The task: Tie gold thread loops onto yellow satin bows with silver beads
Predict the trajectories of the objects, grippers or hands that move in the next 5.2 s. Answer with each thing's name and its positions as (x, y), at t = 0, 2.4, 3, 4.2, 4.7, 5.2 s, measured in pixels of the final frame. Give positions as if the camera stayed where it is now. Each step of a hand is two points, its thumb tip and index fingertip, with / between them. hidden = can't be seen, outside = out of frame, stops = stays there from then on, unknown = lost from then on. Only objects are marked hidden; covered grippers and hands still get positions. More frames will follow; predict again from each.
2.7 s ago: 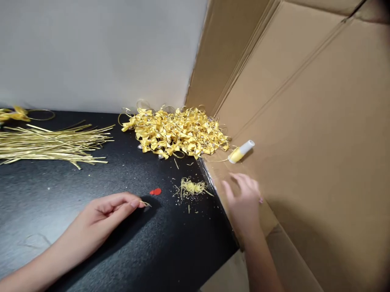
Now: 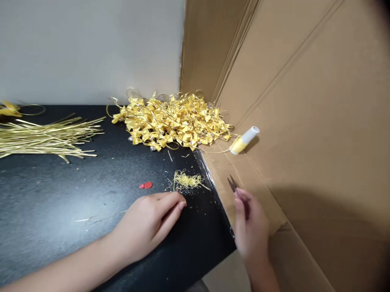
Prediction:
left hand: (181, 205)/(184, 214) outside unknown
right hand: (235, 199)/(233, 194) outside/(42, 136) unknown

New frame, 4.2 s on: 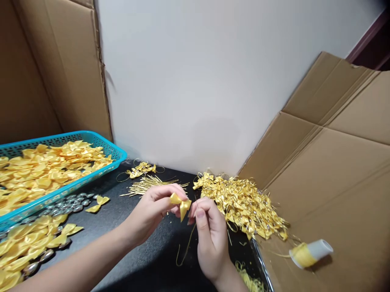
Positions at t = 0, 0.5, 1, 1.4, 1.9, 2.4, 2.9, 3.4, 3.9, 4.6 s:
gold thread with needle: (188, 243) (181, 239) (183, 235) (187, 249) (187, 248) (188, 247) (187, 253) (190, 242) (186, 238) (185, 238)
yellow satin bow: (181, 204) (185, 202) (188, 206) (187, 198) (187, 201) (189, 200) (191, 206) (194, 201) (190, 210) (187, 208)
left hand: (186, 199)/(186, 205) (181, 201)/(192, 199) (189, 208)/(191, 201) (184, 200)/(188, 190) (184, 202)/(190, 192) (187, 204)/(191, 191) (189, 210)/(194, 196) (193, 206)/(195, 192) (197, 213)/(203, 199) (189, 214)/(195, 201)
right hand: (200, 209)/(191, 222) (199, 199)/(191, 209) (202, 203)/(197, 213) (197, 211)/(195, 224) (196, 211)/(194, 225) (198, 211)/(197, 226) (194, 211)/(182, 214) (201, 205)/(198, 201) (191, 205)/(188, 207) (197, 196)/(197, 198)

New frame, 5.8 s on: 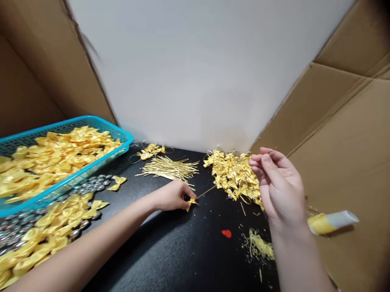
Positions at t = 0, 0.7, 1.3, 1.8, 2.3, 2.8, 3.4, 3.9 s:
gold thread with needle: (210, 189) (203, 209) (205, 209) (200, 212) stops
silver bead: hidden hidden hidden (187, 174) (193, 170) (201, 178) (200, 172) (200, 174)
left hand: (189, 207)/(198, 204) (129, 169)/(125, 165) (132, 178)/(129, 174) (191, 174)/(191, 175) (195, 173)/(193, 168) (203, 181)/(202, 175) (199, 177)/(195, 169) (199, 176)/(190, 165)
right hand: (262, 153)/(263, 152) (220, 174)/(220, 171) (217, 175)/(215, 172) (196, 187)/(192, 186) (200, 181)/(197, 181) (202, 178)/(200, 177) (200, 178)/(202, 181) (200, 179)/(200, 183)

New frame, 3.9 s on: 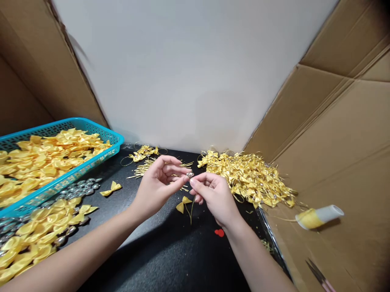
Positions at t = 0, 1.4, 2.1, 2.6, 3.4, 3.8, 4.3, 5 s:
gold thread with needle: (191, 213) (177, 183) (177, 189) (197, 192) (199, 200) (193, 197) (190, 192) (177, 203)
yellow satin bow: (183, 204) (182, 207) (180, 197) (185, 187) (191, 174) (191, 175) (191, 175) (186, 188)
silver bead: (190, 174) (185, 199) (179, 205) (186, 207) (186, 189) (187, 183) (188, 203) (171, 212)
left hand: (188, 177)/(180, 166) (173, 157)/(169, 163) (187, 175)/(184, 181) unknown
right hand: (189, 180)/(190, 183) (182, 204)/(180, 200) (184, 190)/(177, 187) (204, 173)/(199, 179) (203, 179)/(208, 196) (197, 183)/(203, 202) (200, 179)/(197, 195) (189, 183)/(184, 195)

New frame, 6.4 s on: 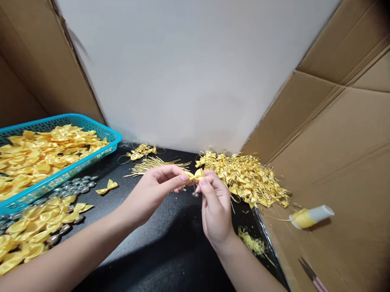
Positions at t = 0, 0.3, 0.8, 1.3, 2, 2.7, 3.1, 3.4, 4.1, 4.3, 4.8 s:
gold thread with needle: (196, 188) (192, 200) (190, 202) (187, 203) (188, 195) (190, 193) (181, 211) (189, 193) (190, 184) (192, 191) (196, 187)
silver bead: (196, 194) (187, 214) (184, 213) (181, 211) (185, 207) (191, 202) (166, 220) (189, 204) (191, 207) (191, 207) (197, 194)
left hand: (191, 177)/(187, 185) (191, 178)/(185, 185) (187, 180)/(182, 194) (184, 178)/(182, 187) (184, 178)/(182, 185) (185, 183)/(185, 185) (181, 179)/(184, 181) (181, 179)/(183, 180) (183, 176)/(186, 178) (185, 178)/(186, 180) (189, 182)/(186, 186)
right hand: (201, 179)/(198, 197) (199, 179)/(196, 196) (195, 184)/(193, 200) (193, 188)/(196, 207) (192, 189)/(195, 206) (191, 184)/(192, 201) (190, 189)/(195, 206) (189, 188)/(194, 206) (187, 189)/(196, 172) (189, 184)/(194, 181) (200, 171)/(197, 173)

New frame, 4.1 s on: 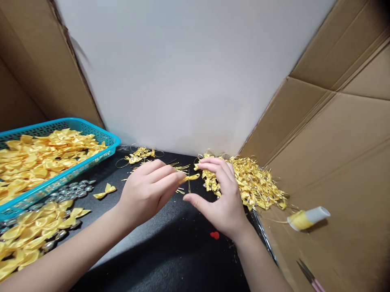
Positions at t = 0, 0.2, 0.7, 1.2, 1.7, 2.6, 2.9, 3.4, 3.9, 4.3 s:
gold thread with needle: (189, 187) (190, 194) (194, 190) (210, 195) (207, 191) (207, 192) (210, 194) (210, 195) (200, 181) (178, 207)
yellow satin bow: (190, 178) (191, 181) (192, 184) (195, 205) (194, 201) (194, 206) (196, 208) (197, 211) (180, 188) (142, 250)
silver bead: (189, 209) (190, 210) (196, 197) (193, 207) (193, 199) (193, 202) (194, 206) (195, 209) (179, 187) hidden
left hand: (181, 179)/(184, 181) (184, 181)/(185, 183) (187, 185)/(185, 189) (192, 204)/(187, 211) (196, 194)/(188, 190) (198, 202)/(195, 204) (199, 212)/(198, 205) (199, 212)/(199, 212) (182, 193)/(179, 177) (147, 252)/(153, 251)
right hand: (186, 192)/(194, 175) (188, 187)/(192, 184) (199, 174)/(196, 176) (260, 151)/(260, 154) (246, 152)/(249, 155) (255, 153)/(256, 155) (256, 153)/(257, 155) (257, 155)/(259, 155) (247, 153)/(248, 156) (202, 168)/(202, 170)

